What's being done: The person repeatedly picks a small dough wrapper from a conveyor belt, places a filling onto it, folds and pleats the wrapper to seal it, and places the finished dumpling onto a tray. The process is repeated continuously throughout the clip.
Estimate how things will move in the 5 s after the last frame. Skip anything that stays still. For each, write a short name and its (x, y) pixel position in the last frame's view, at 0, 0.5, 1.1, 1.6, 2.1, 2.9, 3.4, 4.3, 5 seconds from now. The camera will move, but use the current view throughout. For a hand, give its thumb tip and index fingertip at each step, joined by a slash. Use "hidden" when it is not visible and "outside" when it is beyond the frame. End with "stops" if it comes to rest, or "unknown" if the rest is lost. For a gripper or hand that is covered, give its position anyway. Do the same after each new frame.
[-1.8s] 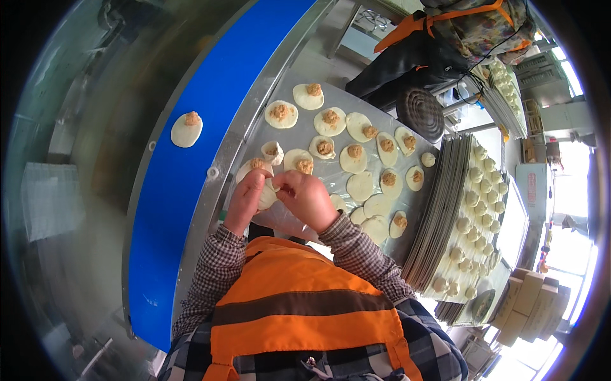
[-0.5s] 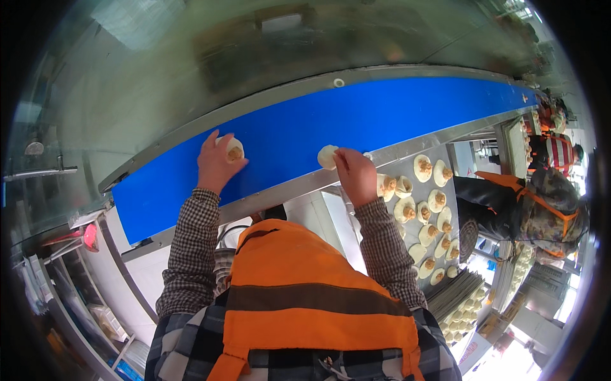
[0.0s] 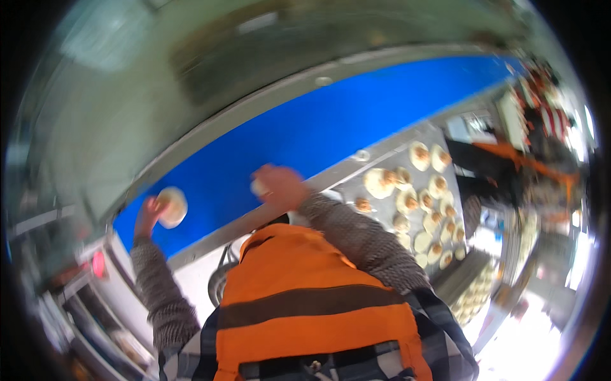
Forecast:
pleated white dumpling: (260, 187) (353, 210) (435, 276) stops
dough wrapper with filling: (171, 207) (238, 198) (349, 185) (422, 271) (417, 265) (436, 253) (442, 254) (449, 251) (434, 255)
left hand: (167, 205)/(161, 200) (161, 198)/(155, 188) (387, 177)/(392, 187) (438, 258)/(433, 255) (424, 265)/(424, 259) (433, 246)/(432, 244) (432, 252)/(440, 245) (444, 252)/(445, 248) (430, 249)/(428, 248)
right hand: (263, 196)/(257, 181) (342, 220)/(357, 200) (431, 276)/(441, 275) (439, 281)/(436, 277) (428, 275)/(430, 272) (437, 258)/(439, 257) (438, 261)/(442, 256) (441, 261)/(443, 259) (433, 257)/(433, 254)

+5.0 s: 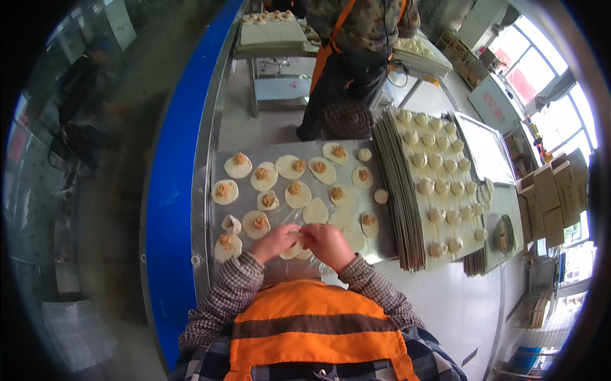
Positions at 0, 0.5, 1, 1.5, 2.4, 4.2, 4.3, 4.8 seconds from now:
dough wrapper with filling: (296, 239) (289, 227) (286, 231) (286, 236) (285, 236) (469, 237) stops
left hand: (297, 233)/(302, 229) (272, 209)/(287, 225) (274, 216)/(287, 225) (282, 226)/(289, 224) (290, 228)/(292, 228) (327, 249)/(330, 251) (299, 247)/(302, 248) (226, 230)/(225, 229)
right hand: (303, 237)/(303, 232) (299, 234)/(301, 229) (295, 238)/(298, 233) (295, 240)/(296, 232) (296, 244)/(297, 239) (465, 239)/(472, 231) (465, 239)/(472, 231) (453, 253)/(455, 244)

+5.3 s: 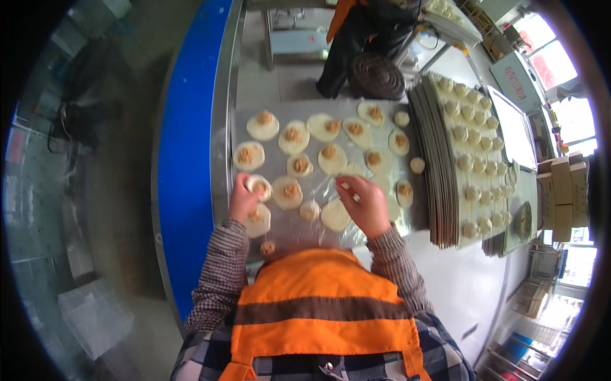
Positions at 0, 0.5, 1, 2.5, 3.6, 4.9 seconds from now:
folded dough wrapper with filling: (258, 188) (273, 193) (315, 203) (342, 216) (370, 227) (426, 213)
dough wrapper with filling: (405, 193) (405, 193) (405, 193) (405, 193) (405, 193) (389, 196)
left hand: (262, 189)/(250, 175) (278, 191)/(276, 178) (313, 201)/(319, 195) (332, 195)/(339, 207) (367, 197)/(376, 217) (395, 198)/(389, 183)
right hand: (340, 191)/(340, 182) (288, 202)/(291, 190) (325, 203)/(325, 197) (352, 219)/(354, 209) (377, 236)/(381, 224) (420, 230)/(426, 217)

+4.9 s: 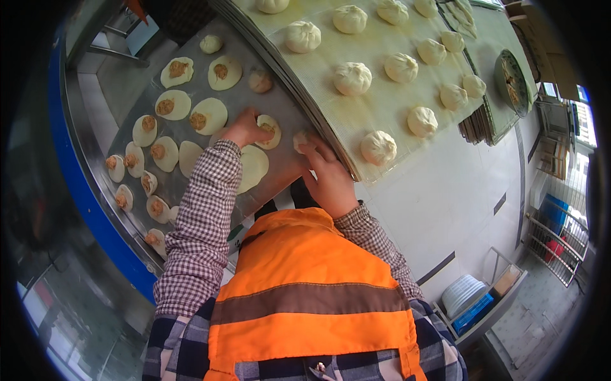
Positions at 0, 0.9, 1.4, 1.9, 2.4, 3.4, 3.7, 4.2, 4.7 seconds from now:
dough wrapper with filling: (266, 131) (178, 211) (161, 220) (180, 213) (162, 225) (150, 236) (154, 236) (139, 244) (142, 242)
left hand: (271, 132)/(259, 115) (185, 216)/(185, 193) (158, 215)/(166, 195) (179, 206)/(185, 192) (167, 216)/(167, 202) (154, 229)/(152, 217) (158, 228)/(160, 217) (126, 229)/(147, 221) (129, 230)/(148, 217)
right hand: (303, 171)/(301, 149) (188, 202)/(188, 195) (175, 209)/(170, 200) (193, 203)/(190, 197) (163, 220)/(161, 214) (157, 233)/(156, 227) (158, 235)/(156, 229) (147, 242)/(143, 234) (152, 235)/(150, 230)

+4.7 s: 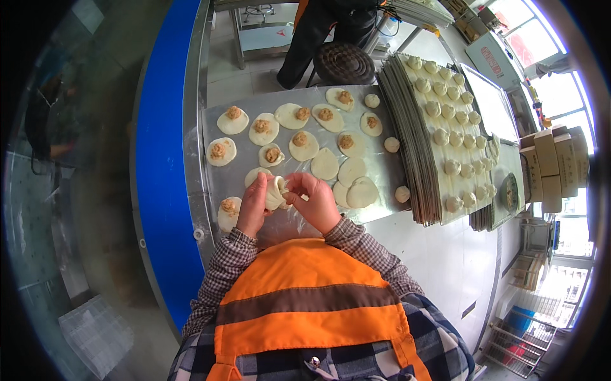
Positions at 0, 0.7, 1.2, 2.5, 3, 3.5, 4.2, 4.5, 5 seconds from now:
dough wrapper with filling: (276, 192) (297, 197) (303, 199) (390, 203) (389, 170) stops
left hand: (261, 174)/(278, 178) (295, 177)/(301, 184) (303, 177)/(309, 190) (385, 177)/(394, 186) (252, 235)/(246, 231) (228, 226)/(214, 224) (238, 210)/(226, 208) (241, 210)/(230, 206) (195, 176)/(194, 175)
right hand: (287, 193)/(288, 188) (311, 196)/(310, 192) (318, 199)/(318, 194) (394, 217)/(404, 192) (388, 174)/(388, 159) (360, 187)/(359, 173) (314, 196)/(312, 185) (313, 193)/(312, 183) (318, 193)/(314, 184)

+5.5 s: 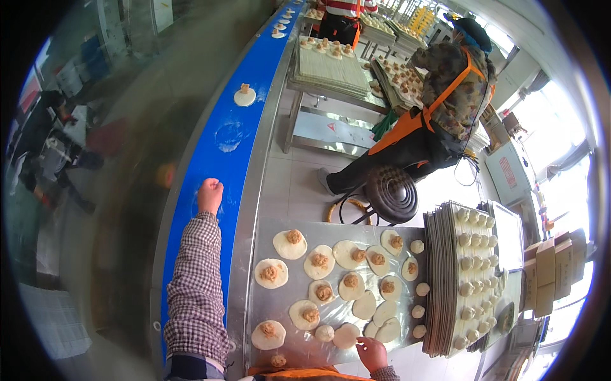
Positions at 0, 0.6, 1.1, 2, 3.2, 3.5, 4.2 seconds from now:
dough wrapper with filling: (244, 95) (244, 95) (220, 174) (200, 271) (273, 305) stops
dough wrapper with filling: (278, 34) (278, 34) (278, 34) hidden (235, 154) (235, 188) (201, 260)
dough wrapper with filling: (280, 27) (280, 27) (280, 27) (280, 27) (280, 27) (280, 27) (204, 199)
left hand: (220, 183)/(217, 182) (227, 149)/(215, 145) (220, 162)/(216, 152) (202, 271)/(193, 264) (227, 154)/(211, 142) (224, 170)/(216, 160) (207, 267)/(197, 253)
right hand: (357, 346)/(358, 340) (360, 362)/(360, 359) (359, 360)/(359, 357) (329, 336)/(327, 327) (343, 303)/(342, 295) (311, 234)/(308, 227) (198, 204)/(203, 194)

